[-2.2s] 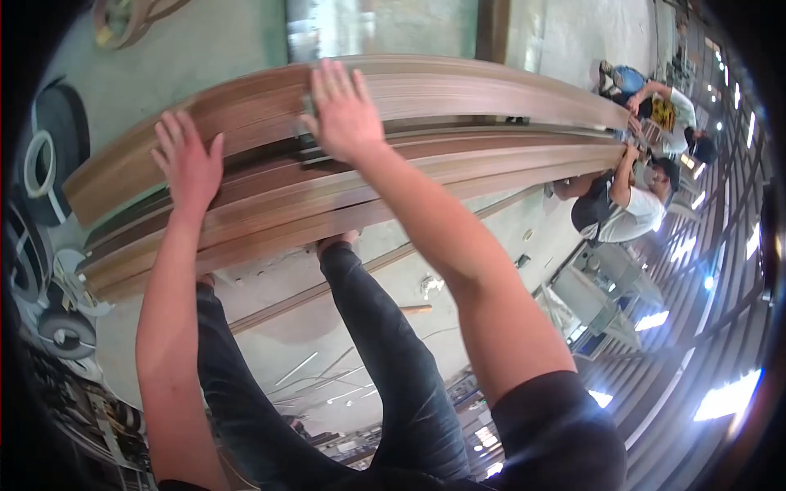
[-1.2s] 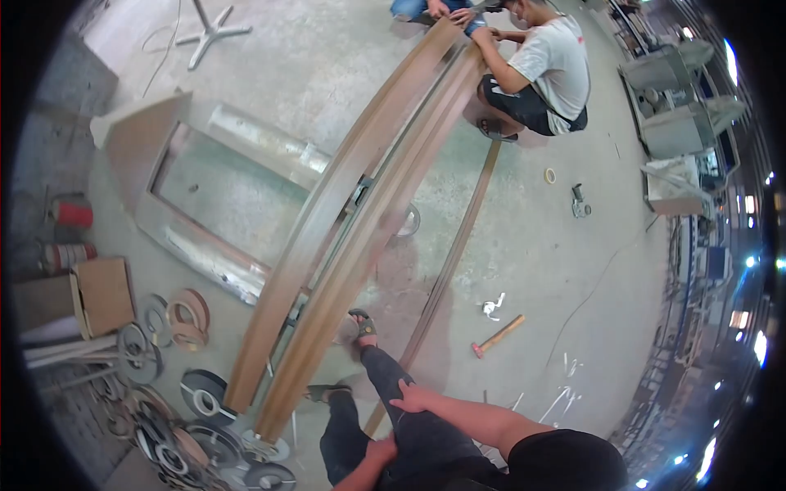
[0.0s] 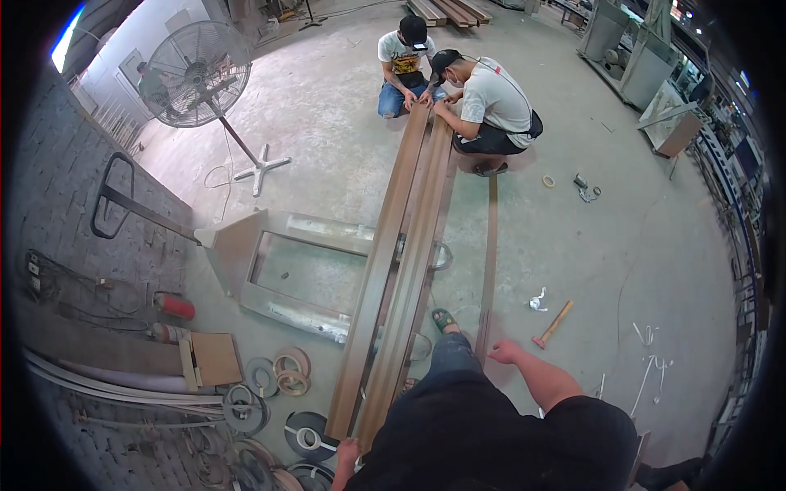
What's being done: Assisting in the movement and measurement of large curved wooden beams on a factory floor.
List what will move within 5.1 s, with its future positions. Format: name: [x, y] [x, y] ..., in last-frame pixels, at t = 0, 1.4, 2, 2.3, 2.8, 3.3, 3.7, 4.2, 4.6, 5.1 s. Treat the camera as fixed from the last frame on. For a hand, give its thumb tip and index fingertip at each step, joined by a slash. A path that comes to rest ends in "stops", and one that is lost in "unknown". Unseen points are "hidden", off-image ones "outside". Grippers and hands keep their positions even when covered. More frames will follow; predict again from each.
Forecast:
left hand: [356, 437]/[356, 440] [380, 357]/[380, 362] [389, 357]/[388, 362] [389, 356]/[388, 361] [384, 352]/[382, 357] [384, 353]/[381, 358] [385, 363]/[380, 366] [354, 345]/[347, 348] [373, 334]/[368, 337] [382, 351]/[380, 356]
right hand: [485, 355]/[493, 350] [451, 254]/[455, 251] [450, 248]/[454, 245] [446, 249]/[450, 246] unknown

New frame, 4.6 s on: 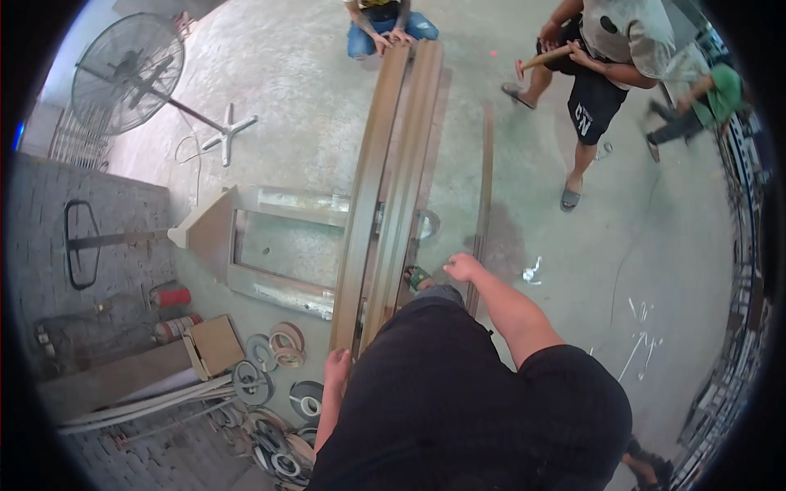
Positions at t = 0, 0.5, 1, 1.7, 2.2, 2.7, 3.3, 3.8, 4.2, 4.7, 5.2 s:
left hand: [347, 350]/[343, 348] [357, 364]/[357, 366] [358, 356]/[355, 355] [356, 357]/[354, 358] [375, 360]/[371, 360] [370, 361]/[367, 363] [363, 352]/[360, 351] [370, 357]/[370, 358] [386, 352]/[381, 351] [398, 259]/[392, 262] [408, 313]/[401, 321]
right hand: [443, 268]/[450, 262] [435, 260]/[441, 252] [438, 258]/[445, 250] [440, 259]/[446, 250] [449, 256]/[455, 248] [441, 257]/[446, 248] [456, 264]/[463, 256] [496, 312]/[503, 305] [486, 270]/[488, 265] [528, 211]/[531, 209] [474, 172]/[474, 170]

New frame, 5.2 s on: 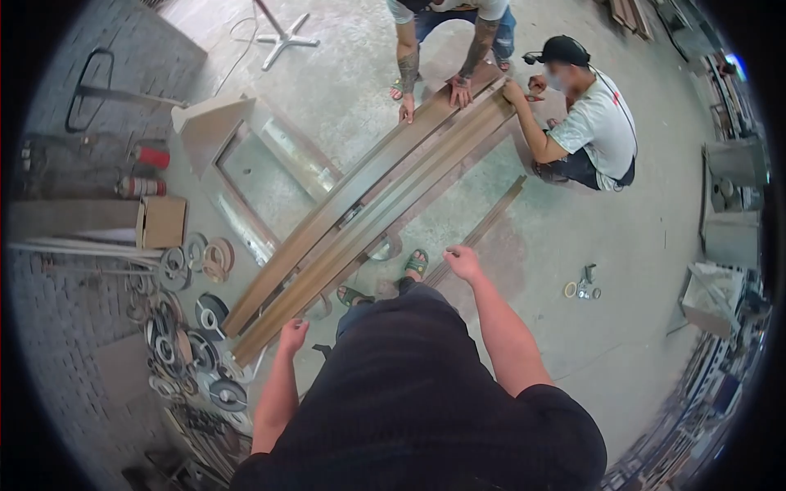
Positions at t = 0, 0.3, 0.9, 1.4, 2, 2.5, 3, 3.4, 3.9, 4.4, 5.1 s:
long brown wooden plank: [341, 196] [341, 196] [341, 196] [341, 196] [325, 228] [334, 227] [335, 217] [349, 203] [348, 202] [343, 220] [332, 239]
left hand: [308, 323]/[302, 322] [323, 325]/[317, 323] [307, 329]/[303, 327] [295, 274]/[287, 271] [307, 247]/[288, 253] [320, 234]/[304, 237] [312, 245]/[295, 244] [326, 245]/[309, 232] [302, 255]/[292, 256] [308, 253]/[288, 252] [260, 293]/[249, 306]
right hand: [444, 253]/[448, 248] [445, 268]/[449, 261] [412, 283]/[418, 277] [381, 331]/[388, 327] [367, 329]/[374, 327] [370, 325]/[377, 322] [361, 322]/[369, 319] [366, 335]/[373, 332] [327, 235]/[329, 224] [317, 225]/[337, 203] [320, 229]/[338, 212]

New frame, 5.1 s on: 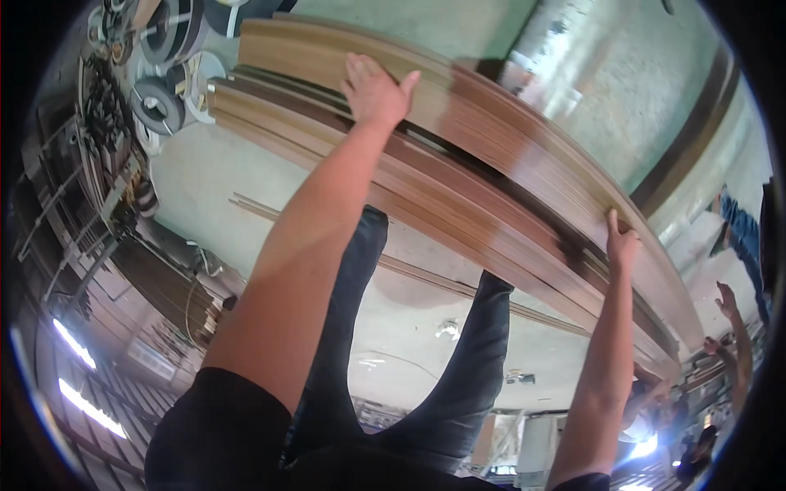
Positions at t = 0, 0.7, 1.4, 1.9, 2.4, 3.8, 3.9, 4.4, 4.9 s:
long brown wooden plank: [577, 196] [548, 161] [581, 202] [574, 196] [569, 187] [604, 181] stops
left hand: [416, 74]/[359, 55] [331, 41]/[273, 26] [270, 35]/[249, 26] [270, 32]/[247, 24] [311, 48]/[287, 39] [476, 324]/[472, 299] [473, 340]/[470, 314] [424, 359]/[414, 329] [360, 245]/[346, 229]
right hand: [609, 212]/[628, 230] [526, 147]/[587, 177] [502, 134]/[569, 165] unknown

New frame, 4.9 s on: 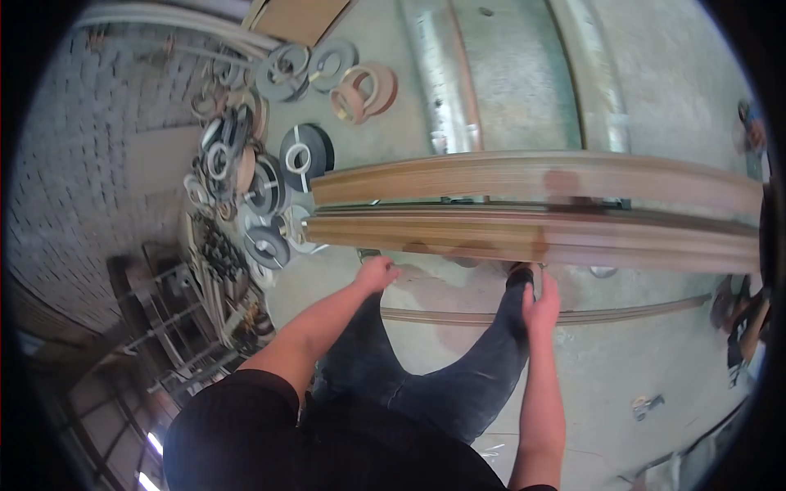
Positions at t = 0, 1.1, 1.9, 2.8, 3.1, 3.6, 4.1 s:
long brown wooden plank: [577, 176] [543, 185] [542, 188] [575, 189] [573, 188] [568, 175] [610, 179]
left hand: [398, 272]/[390, 268] [328, 185]/[324, 184] [330, 182]/[324, 182] [321, 182]/[321, 182] [316, 184]/[315, 183] [261, 194]/[266, 193] unknown
right hand: [529, 287]/[545, 271] [470, 179]/[503, 163] [467, 178]/[502, 164] [438, 180]/[483, 164] [436, 179]/[480, 163] [475, 162]/[496, 176] [536, 159]/[541, 164]

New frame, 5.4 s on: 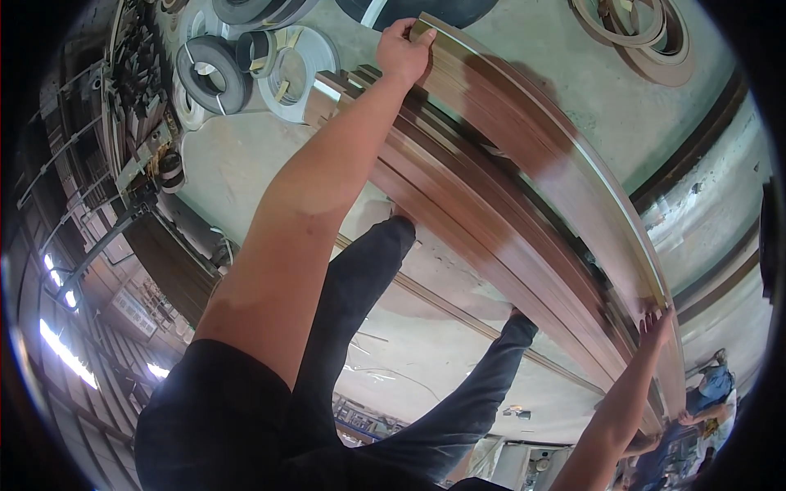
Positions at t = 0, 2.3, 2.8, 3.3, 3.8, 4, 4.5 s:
long brown wooden plank: [632, 252] [658, 307] [659, 308] [646, 306] [636, 262] [640, 261] [641, 267]
right hand: [673, 303]/[661, 308] [658, 285]/[641, 295] [658, 283]/[641, 291] [638, 289]/[641, 295] [669, 295]/[657, 299] stops

